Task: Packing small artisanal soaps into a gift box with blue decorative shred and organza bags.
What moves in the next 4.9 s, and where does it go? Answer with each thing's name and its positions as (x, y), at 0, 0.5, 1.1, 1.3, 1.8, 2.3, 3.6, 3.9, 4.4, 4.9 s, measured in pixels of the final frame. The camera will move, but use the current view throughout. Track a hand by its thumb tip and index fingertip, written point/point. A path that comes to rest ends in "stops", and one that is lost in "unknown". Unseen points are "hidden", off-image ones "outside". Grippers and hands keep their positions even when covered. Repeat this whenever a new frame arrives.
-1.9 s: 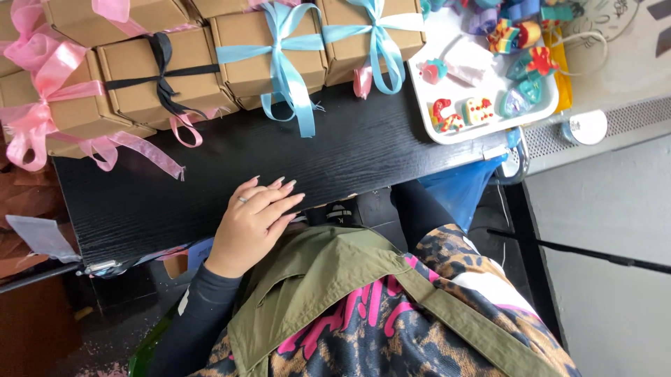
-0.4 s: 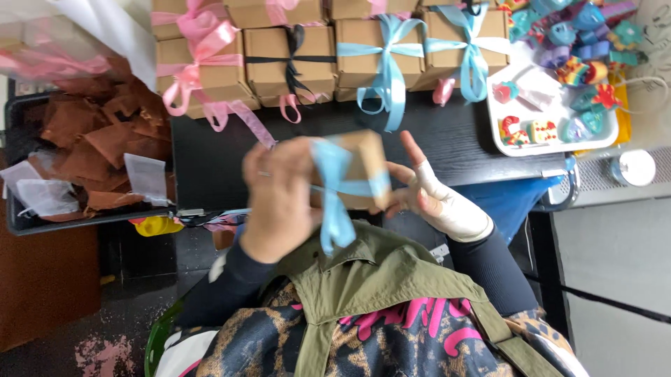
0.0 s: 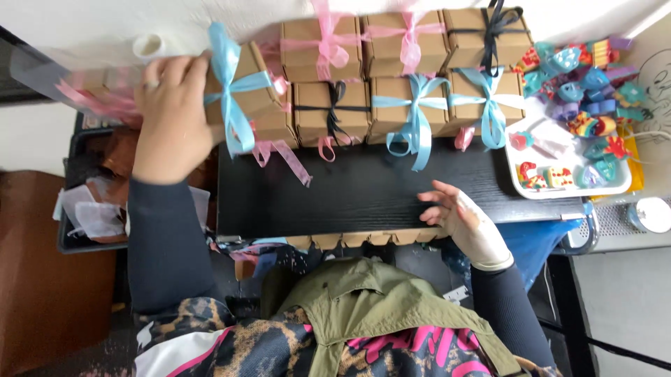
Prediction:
closed cardboard gift box with light blue ribbon: (241, 89) (243, 63) (290, 102) stops
blue plastic bag: (529, 246) (529, 246) (529, 246) (529, 246) (529, 246) (529, 246) (529, 246) (529, 246) (502, 233) (497, 231)
bunch of blue and white paper shred: hidden hidden hidden hidden hidden hidden hidden hidden (457, 258) (444, 247)
left hand: (240, 122)/(204, 53) (233, 84)/(229, 35) (247, 180)/(216, 141) (273, 207)/(263, 184) (282, 206)/(277, 196) (276, 203)/(275, 195) (383, 228)/(375, 194) (377, 204)/(366, 181) (452, 280)/(450, 264) (429, 255)/(434, 231)
right hand: (460, 204)/(434, 183) (474, 202)/(445, 187) (438, 229)/(435, 241) (416, 221)/(411, 222) (396, 221)/(415, 218) (416, 217)/(413, 217) (500, 229)/(514, 232) (479, 238)/(488, 238) (457, 222)/(445, 220) (431, 266)/(423, 240)

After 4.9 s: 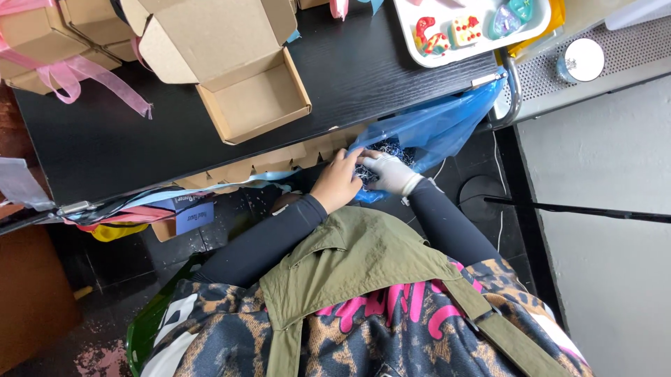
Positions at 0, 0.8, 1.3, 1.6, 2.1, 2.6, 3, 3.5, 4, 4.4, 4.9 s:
blue plastic bag: (425, 136) (423, 130) (419, 125) (418, 124) (384, 126) stops
bunch of blue and white paper shred: (372, 165) (375, 160) (402, 155) (408, 161) (355, 165) (217, 152) (245, 148) (232, 127) (208, 104) (233, 107) (240, 113)
left hand: (356, 177)/(360, 148) (363, 177)/(359, 148) (361, 179)/(363, 153) (358, 182)/(362, 160) (339, 142)/(371, 150) (201, 103)/(259, 75) (242, 124)/(278, 106) (241, 101)/(267, 85) (233, 140)/(222, 97) (258, 162)/(237, 136) (249, 168)/(236, 127)
right hand: (366, 190)/(354, 161) (391, 159)/(383, 138) (398, 157)/(409, 144) (432, 157)/(405, 155) (382, 134)/(360, 131) (239, 245)/(218, 157) (261, 133)/(237, 93) (245, 170)/(228, 54) (296, 151)/(297, 123) (265, 169)/(262, 129) (288, 159)/(285, 121)

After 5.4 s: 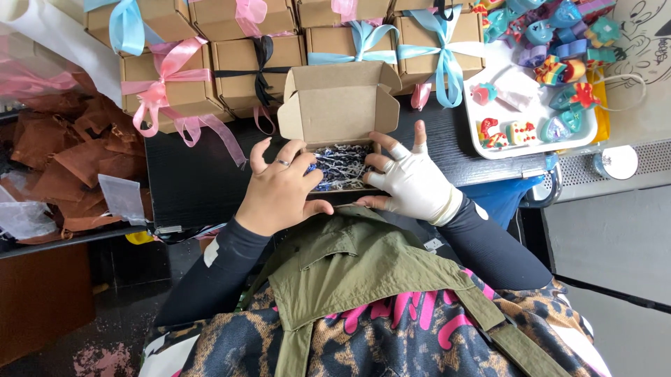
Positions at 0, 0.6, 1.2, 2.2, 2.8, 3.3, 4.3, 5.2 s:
bunch of blue and white paper shred: (339, 168) (342, 169) (361, 163) stops
square yellow soap with red hearts: (522, 132) (522, 132) hidden (536, 129) (456, 163) (377, 200) (368, 197) (378, 221)
white wiping cloth: (517, 90) (517, 90) (517, 90) hidden hidden (445, 166) (396, 168) (425, 187)
left hand: (339, 207)/(314, 180) (338, 203)/(316, 180) (347, 197)/(346, 189) (353, 196)/(341, 154) (350, 181)/(352, 167) (365, 216)/(387, 183) (358, 215)/(369, 166) (362, 226)/(382, 190)
right hand: (361, 205)/(371, 180) (366, 202)/(376, 182) (505, 105)/(514, 109) (519, 136)/(542, 115) (445, 185)/(458, 143) (427, 181)/(445, 132) (411, 188)/(422, 139) (434, 201)/(442, 172)

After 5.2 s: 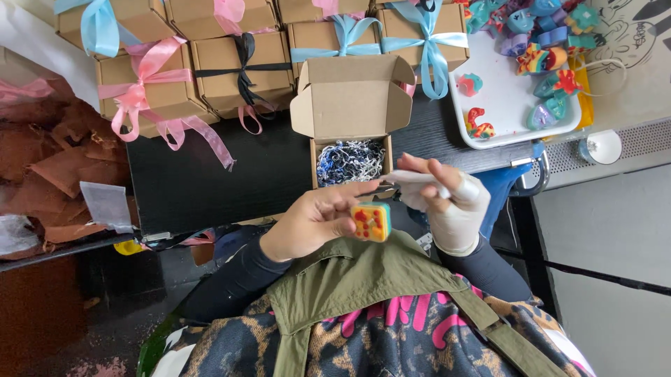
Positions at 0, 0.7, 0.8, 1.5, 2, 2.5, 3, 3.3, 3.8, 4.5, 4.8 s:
square yellow soap with red hearts: (370, 221) (372, 213) (376, 211) (379, 209) (343, 189) (285, 169) (280, 171) stops
white wiping cloth: (416, 184) (397, 195) (408, 186) (395, 209) (430, 186) (452, 178) (473, 170) (486, 166) (401, 194) (376, 208) (369, 207)
lavender heart soap with teal base: (540, 117) (540, 117) (540, 117) (540, 117) (540, 117) (540, 117) (540, 112) (458, 158) (358, 216) (348, 214) (344, 206)
left hand: (355, 226)/(373, 187) (361, 223)/(366, 163) (366, 232)/(373, 174) (380, 228)/(379, 186) (357, 213)/(335, 182) (300, 184)/(272, 164) (301, 185)/(267, 161) (317, 185)/(314, 171) (346, 221)/(359, 198) (343, 221)/(336, 169) (354, 216)/(346, 176)
right hand: (426, 197)/(432, 167) (392, 212)/(395, 178) (418, 188)/(419, 155) (399, 207)/(363, 171) (457, 191)/(418, 181) (533, 119)/(568, 121) (524, 125)/(555, 120) (442, 182)/(465, 147) (377, 239)/(372, 178) (364, 218)/(353, 193) (358, 210)/(356, 186)

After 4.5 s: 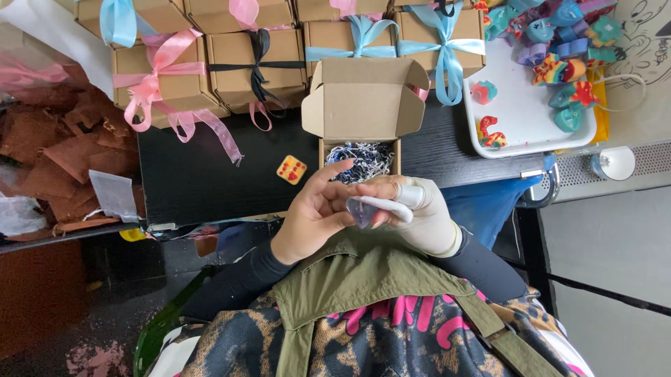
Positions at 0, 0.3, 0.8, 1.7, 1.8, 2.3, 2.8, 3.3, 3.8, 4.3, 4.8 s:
white wiping cloth: (386, 207) (380, 206) (378, 202) (390, 211) (393, 203) (390, 217) (390, 229) (481, 169) (523, 157) (558, 147) (588, 138)
lavender heart soap with teal base: (360, 212) (357, 202) (338, 205) (369, 206) (364, 202) (358, 218) (355, 211) (330, 185) (277, 163) (271, 161) (267, 161)
left hand: (352, 219)/(348, 166) (363, 214)/(359, 174) (338, 216)/(334, 175) (377, 226)/(368, 185) (372, 226)/(360, 184) (363, 235)/(358, 211) (366, 227)/(353, 201) (336, 197)/(333, 173) (286, 171)/(269, 152) (281, 168)/(264, 152) (274, 165)/(248, 141)
right hand: (373, 217)/(364, 191) (368, 208)/(368, 184) (368, 213)/(363, 189) (388, 209)/(368, 216) (393, 213)/(372, 207) (373, 208)/(365, 195) (376, 214)/(367, 196) (473, 164)/(472, 151) (569, 127)/(598, 128) (560, 121)/(594, 134) (555, 132)/(586, 134)

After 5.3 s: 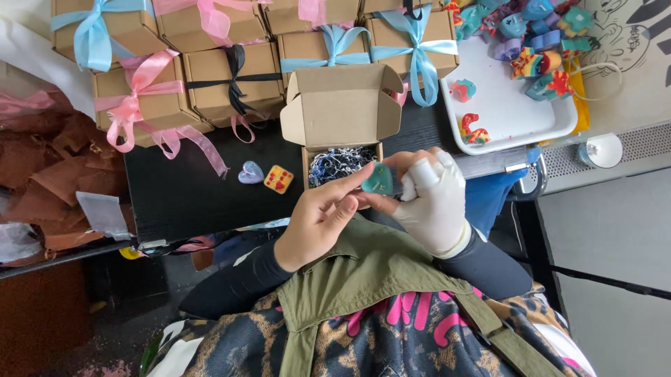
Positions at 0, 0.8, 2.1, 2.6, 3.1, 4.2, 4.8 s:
white wiping cloth: (409, 186) (374, 189) (355, 216) (373, 220) (404, 171) (513, 97) (505, 108)
teal heart soap: (377, 180) (353, 203) (361, 209) (356, 209) (321, 174) (230, 182) (239, 183)
left hand: (355, 205)/(366, 168) (349, 211)/(334, 169) (361, 218)/(370, 194) (363, 223)/(366, 188) (299, 166)/(360, 166) (244, 192)/(224, 170) (254, 194)/(238, 168)
right hand: (364, 198)/(390, 165) (367, 201)/(353, 177) (387, 209)/(346, 170) (379, 201)/(350, 200) (394, 179)/(421, 154) (513, 100)/(532, 86) (456, 136)/(456, 136)

